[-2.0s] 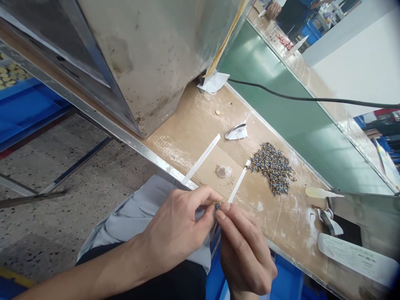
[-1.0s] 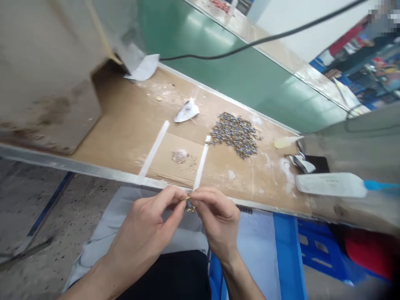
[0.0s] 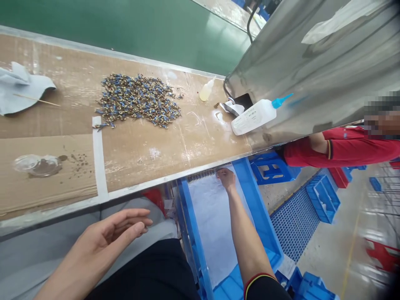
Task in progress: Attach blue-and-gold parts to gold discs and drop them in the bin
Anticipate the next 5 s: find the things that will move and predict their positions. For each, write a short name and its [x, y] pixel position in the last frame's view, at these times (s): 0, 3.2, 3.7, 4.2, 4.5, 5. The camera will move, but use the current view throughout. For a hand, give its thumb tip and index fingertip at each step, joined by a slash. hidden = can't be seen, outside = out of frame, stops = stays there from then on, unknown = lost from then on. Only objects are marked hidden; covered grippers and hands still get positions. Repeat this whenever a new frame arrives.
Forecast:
small blue-and-gold part: hidden hidden [30, 175] outside outside outside
right hand: [217, 168]/[219, 169] [110, 174]/[129, 166] [35, 175]/[39, 172] outside outside outside

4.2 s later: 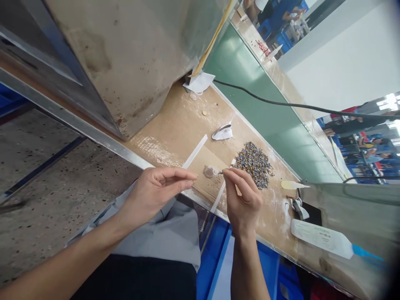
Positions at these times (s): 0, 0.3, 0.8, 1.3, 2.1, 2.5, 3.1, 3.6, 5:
gold disc: [190, 178] [188, 177] [186, 175] [187, 177] [207, 196] [207, 197] [209, 197] [209, 203] [259, 252]
small blue-and-gold part: [220, 172] [217, 172] [222, 172] [224, 173] [215, 198] [214, 198] [214, 200] [210, 206] [258, 254]
left hand: [194, 182]/[194, 179] [191, 178]/[189, 177] [190, 179]/[194, 171] [194, 179]/[194, 173] [207, 200]/[217, 189] [206, 201]/[217, 191] [206, 200]/[216, 188] [205, 206]/[215, 201] [237, 250]/[239, 228]
right hand: [230, 177]/[222, 174] [228, 176]/[218, 173] [232, 176]/[223, 172] [232, 176]/[224, 173] [222, 202]/[221, 200] [221, 203]/[221, 201] [221, 211]/[219, 207] [212, 220]/[212, 215] [262, 252]/[258, 248]

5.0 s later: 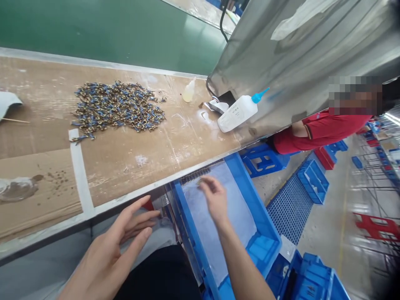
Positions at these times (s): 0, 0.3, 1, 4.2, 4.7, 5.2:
right hand: [200, 182]/[199, 180] [215, 164]/[217, 165] [213, 165]/[215, 165] unknown

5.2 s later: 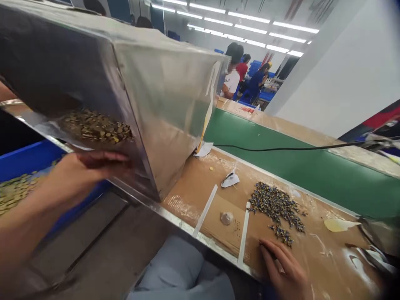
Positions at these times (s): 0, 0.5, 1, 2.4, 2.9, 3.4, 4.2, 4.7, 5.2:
gold disc: hidden [188, 221] [201, 218] [203, 219] [212, 225] [224, 234] [226, 237] [227, 240] [230, 246]
small blue-and-gold part: hidden hidden [232, 214] [232, 212] [237, 224] [229, 233] [229, 237] [227, 243] [232, 252]
left hand: [133, 176]/[129, 171] [187, 224]/[189, 217] [202, 221]/[201, 215] [204, 222]/[204, 215] [212, 228]/[212, 221] [226, 236]/[226, 229] [228, 241]/[230, 234] [230, 241]/[230, 237] [229, 248]/[228, 233]
right hand: [264, 250]/[261, 240] [260, 247]/[256, 242] [240, 217]/[234, 215] [239, 214]/[232, 212] [243, 225]/[240, 223] [236, 238]/[232, 233] [241, 247]/[232, 238] [231, 263]/[226, 255] [240, 253]/[240, 243]

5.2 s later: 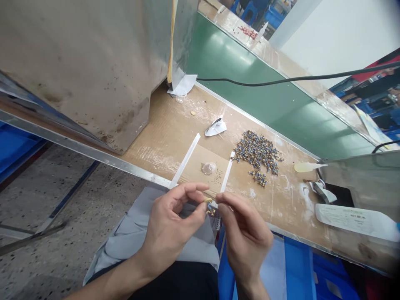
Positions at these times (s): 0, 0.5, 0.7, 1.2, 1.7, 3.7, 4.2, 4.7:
gold disc: [209, 203] [225, 208] hidden hidden hidden hidden hidden hidden
small blue-and-gold part: [211, 209] [225, 214] hidden hidden hidden hidden hidden hidden
left hand: [207, 204]/[207, 189] [227, 209]/[219, 193] [236, 220]/[226, 203] [242, 231]/[234, 218] [237, 226]/[228, 217] outside unknown
right hand: [220, 208]/[222, 201] [232, 214]/[235, 211] [244, 229]/[253, 230] [286, 239]/[283, 240] [274, 232]/[274, 233] unknown

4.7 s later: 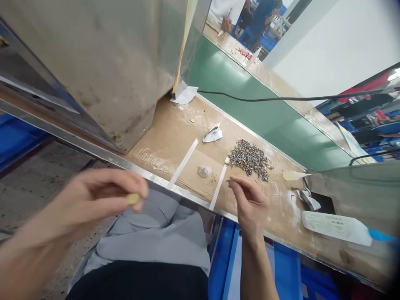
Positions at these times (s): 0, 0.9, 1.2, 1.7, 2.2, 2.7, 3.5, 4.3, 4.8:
gold disc: [132, 198] [185, 182] [185, 182] [186, 182] [194, 190] [197, 196] [198, 197] [204, 199] [208, 200]
small blue-and-gold part: [228, 181] [206, 171] [210, 170] [210, 171] [208, 188] [203, 197] [202, 198] [204, 203] [209, 205]
left hand: [146, 184]/[144, 186] [187, 184]/[189, 179] [187, 183]/[188, 178] [188, 183]/[190, 177] [195, 193]/[196, 186] [197, 193]/[201, 191] [200, 195]/[202, 195] [209, 202]/[211, 200] [210, 204]/[213, 200]
right hand: [233, 183]/[233, 180] [214, 173]/[207, 170] [217, 171]/[213, 169] [219, 171]/[213, 170] [214, 193]/[212, 191] [208, 198]/[207, 196] [211, 201]/[208, 200] [206, 213]/[206, 211] [212, 215]/[212, 216]

